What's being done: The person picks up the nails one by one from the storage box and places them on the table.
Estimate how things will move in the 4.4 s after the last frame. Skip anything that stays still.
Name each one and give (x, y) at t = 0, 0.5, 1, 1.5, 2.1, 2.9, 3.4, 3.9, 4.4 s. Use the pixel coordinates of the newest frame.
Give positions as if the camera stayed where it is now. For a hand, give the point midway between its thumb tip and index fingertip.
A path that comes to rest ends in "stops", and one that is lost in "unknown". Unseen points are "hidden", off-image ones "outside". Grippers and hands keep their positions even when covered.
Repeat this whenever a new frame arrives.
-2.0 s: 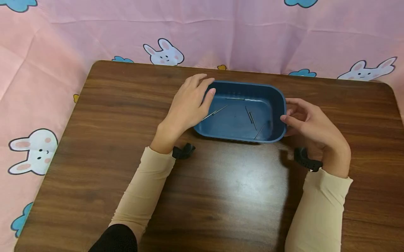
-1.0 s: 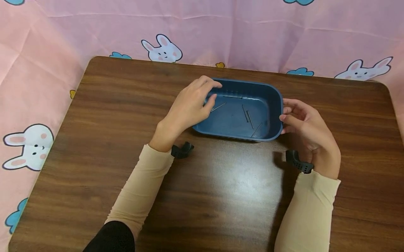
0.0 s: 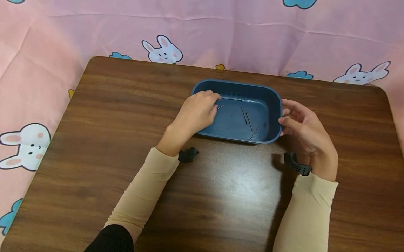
left hand: (212, 102) (212, 105) (213, 105) (213, 107) (212, 109) (211, 107) (208, 110) (210, 106) (211, 106)

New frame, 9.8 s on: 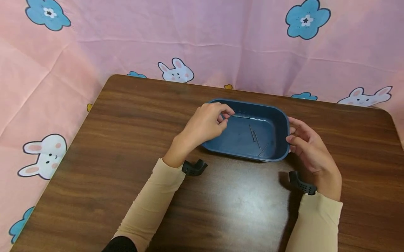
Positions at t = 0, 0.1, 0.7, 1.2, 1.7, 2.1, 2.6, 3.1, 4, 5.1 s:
thin metal nail: (229, 116) (228, 115) (234, 120) (228, 116) (224, 117) (224, 116) (223, 113) (221, 113) (220, 113) (212, 108)
left hand: (223, 118) (222, 117) (229, 122) (223, 118) (219, 118) (218, 117) (216, 116) (215, 117) (214, 116) (206, 112)

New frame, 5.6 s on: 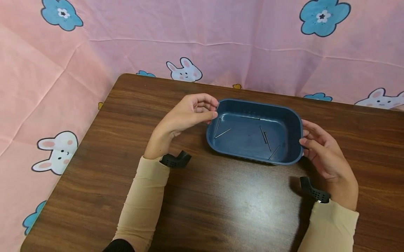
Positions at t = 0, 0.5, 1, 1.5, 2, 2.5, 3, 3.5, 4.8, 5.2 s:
thin metal nail: (217, 109) (213, 107) (207, 105) (202, 103) (200, 105) (197, 106) (197, 108) (195, 109) (195, 113) (195, 114)
left hand: (210, 111) (207, 110) (201, 108) (196, 106) (194, 107) (191, 109) (190, 110) (188, 111) (187, 114) (186, 115)

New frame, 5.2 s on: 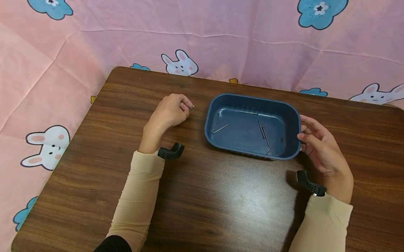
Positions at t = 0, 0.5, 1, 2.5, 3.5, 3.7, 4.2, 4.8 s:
left hand: (182, 110) (181, 111) (182, 111) (182, 114) (183, 109) (184, 107) (186, 105) (194, 101)

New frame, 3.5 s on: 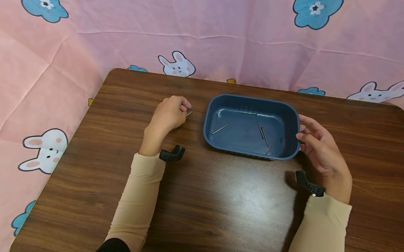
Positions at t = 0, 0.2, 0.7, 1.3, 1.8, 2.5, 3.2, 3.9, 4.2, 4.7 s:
left hand: (181, 110) (182, 109) (184, 106) (191, 103) (195, 101) (203, 101) (211, 102) (218, 102) (221, 104) (226, 107)

